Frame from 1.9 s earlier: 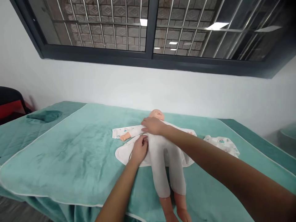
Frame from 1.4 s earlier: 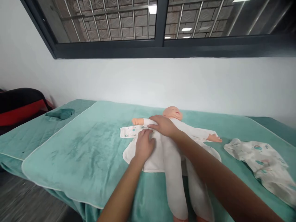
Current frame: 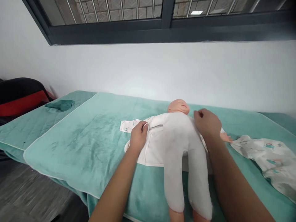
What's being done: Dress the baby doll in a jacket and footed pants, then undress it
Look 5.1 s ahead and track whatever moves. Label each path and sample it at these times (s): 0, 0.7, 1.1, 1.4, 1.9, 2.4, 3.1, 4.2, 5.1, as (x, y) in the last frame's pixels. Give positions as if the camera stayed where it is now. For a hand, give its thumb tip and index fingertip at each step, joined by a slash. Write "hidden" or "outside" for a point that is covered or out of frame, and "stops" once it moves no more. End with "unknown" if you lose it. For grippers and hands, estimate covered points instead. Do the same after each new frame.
baby doll: (181, 137) (181, 137) (181, 137) (181, 137) (181, 137) (181, 137) (180, 141) (179, 136) (174, 134)
white printed baby jacket: (156, 145) (151, 146) (157, 127) (160, 137) (156, 135) (159, 137) (159, 137) (199, 149) (230, 143)
left hand: (146, 125)/(148, 125) (157, 115)/(159, 118) (180, 130)/(185, 132) (144, 141)/(145, 133) (129, 128)/(125, 122) (148, 169)/(147, 151) (175, 147)/(170, 141) (192, 121)/(197, 121) (198, 125)/(198, 122)
right hand: (193, 113)/(191, 117) (179, 117)/(175, 116) (180, 117)/(175, 119) (188, 116)/(183, 119) (183, 117)/(180, 119) (184, 118)/(180, 119) (204, 122)/(208, 130) (199, 129)/(201, 130) (233, 123)/(221, 117)

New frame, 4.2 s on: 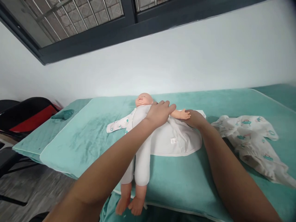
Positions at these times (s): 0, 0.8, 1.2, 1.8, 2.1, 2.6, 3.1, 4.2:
baby doll: (141, 128) (143, 127) (141, 134) (141, 134) (141, 134) (136, 136) (128, 142) (68, 185)
white printed baby jacket: (170, 137) (177, 128) (160, 129) (141, 129) (138, 131) (107, 136) (104, 151) (104, 151)
white printed footed pants: (250, 141) (250, 141) (250, 141) (250, 141) (250, 141) (250, 141) (250, 141) (151, 152)
left hand: (164, 112)/(171, 111) (171, 115)/(173, 112) unknown
right hand: (178, 118)/(181, 119) (187, 110)/(182, 105) (162, 137)/(149, 124) (160, 128)/(159, 130) (161, 120)/(166, 127) (158, 126)/(159, 121) (199, 142)/(201, 129) (129, 186)/(134, 157)

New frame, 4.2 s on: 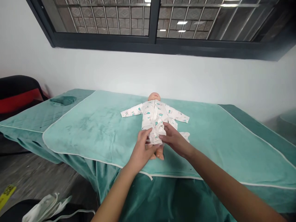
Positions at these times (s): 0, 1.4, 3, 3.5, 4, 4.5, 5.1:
white printed footed pants: (158, 133) (157, 130) (155, 135) (155, 145) (157, 155) (151, 155) (156, 162)
left hand: (157, 145)/(154, 130) (136, 117)/(133, 122) (161, 119)/(160, 117) (157, 127)/(155, 122) (166, 146)/(165, 139) (155, 144)/(154, 141) (158, 149)/(160, 148)
right hand: (160, 135)/(157, 125) (181, 114)/(188, 124) (165, 136)/(156, 139) (165, 115)/(154, 118) (170, 115)/(157, 119) (158, 142)/(151, 142) (165, 155)/(163, 150)

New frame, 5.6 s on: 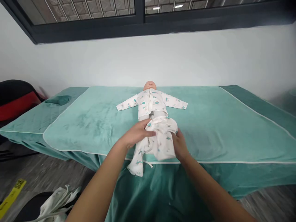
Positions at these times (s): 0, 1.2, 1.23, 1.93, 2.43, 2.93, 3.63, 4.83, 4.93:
white printed footed pants: (156, 139) (147, 138) (146, 138) (145, 134) (153, 147) (146, 142) (146, 141) (154, 141) (154, 141)
left hand: (157, 135)/(160, 126) (154, 122)/(152, 122) (153, 124)/(151, 123) (150, 113)/(151, 115) (153, 137)/(156, 128) (146, 119)/(145, 118) (144, 116)/(145, 117) (149, 135)/(147, 130) (147, 134)/(145, 131)
right hand: (167, 131)/(165, 125) (148, 123)/(149, 124) (149, 124)/(149, 125) (153, 116)/(154, 116) (153, 123)/(156, 125) (150, 132)/(146, 126) (145, 129)/(143, 125) (146, 125)/(146, 124) (146, 126)/(146, 125)

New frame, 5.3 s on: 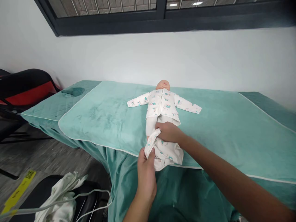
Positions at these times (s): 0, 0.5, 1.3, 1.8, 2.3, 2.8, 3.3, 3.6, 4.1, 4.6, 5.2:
baby doll: (161, 111) (161, 111) (158, 110) (158, 110) (159, 110) (160, 106) (160, 105) (162, 105) (162, 106) (161, 106) (159, 108)
white printed footed pants: (163, 151) (158, 147) (159, 143) (157, 145) (156, 143) (156, 135) (154, 139) (153, 143) (151, 139) (153, 142) (149, 146)
left hand: (154, 147)/(153, 146) (147, 136)/(148, 136) (147, 136)/(149, 131) (154, 144)/(154, 136) (146, 130)/(146, 129) (150, 117)/(149, 117) (149, 129)/(146, 126) (146, 140)/(147, 131) (143, 126)/(144, 123) (144, 134)/(145, 127) (138, 133)/(143, 132)
right hand: (157, 132)/(158, 132) (154, 133)/(157, 135) (157, 133)/(158, 132) (156, 135)/(160, 133) (160, 138)/(159, 131) (162, 123)/(160, 121) (159, 131)/(154, 128) (154, 132)/(151, 133) (153, 134)/(147, 130) (154, 132)/(149, 132) (144, 137)/(147, 138)

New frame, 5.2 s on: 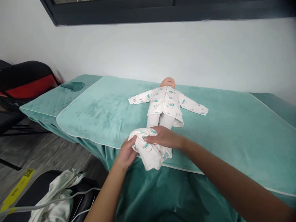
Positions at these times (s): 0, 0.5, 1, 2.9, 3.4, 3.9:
white printed baby jacket: (165, 102) (165, 102) (165, 102) (165, 102) (167, 97) (183, 104)
white printed footed pants: (149, 149) (155, 162) (155, 157) (163, 137) (168, 139) (168, 139)
left hand: (138, 136)/(143, 133) (145, 155)/(146, 149) (147, 147)/(150, 143) (153, 113)/(153, 111) (165, 109)/(164, 107) (138, 107)/(136, 105)
right hand: (145, 141)/(147, 141) (152, 147)/(156, 146) (154, 141)/(154, 140) (177, 128)/(180, 125) (172, 113)/(173, 109) (207, 110)/(211, 112)

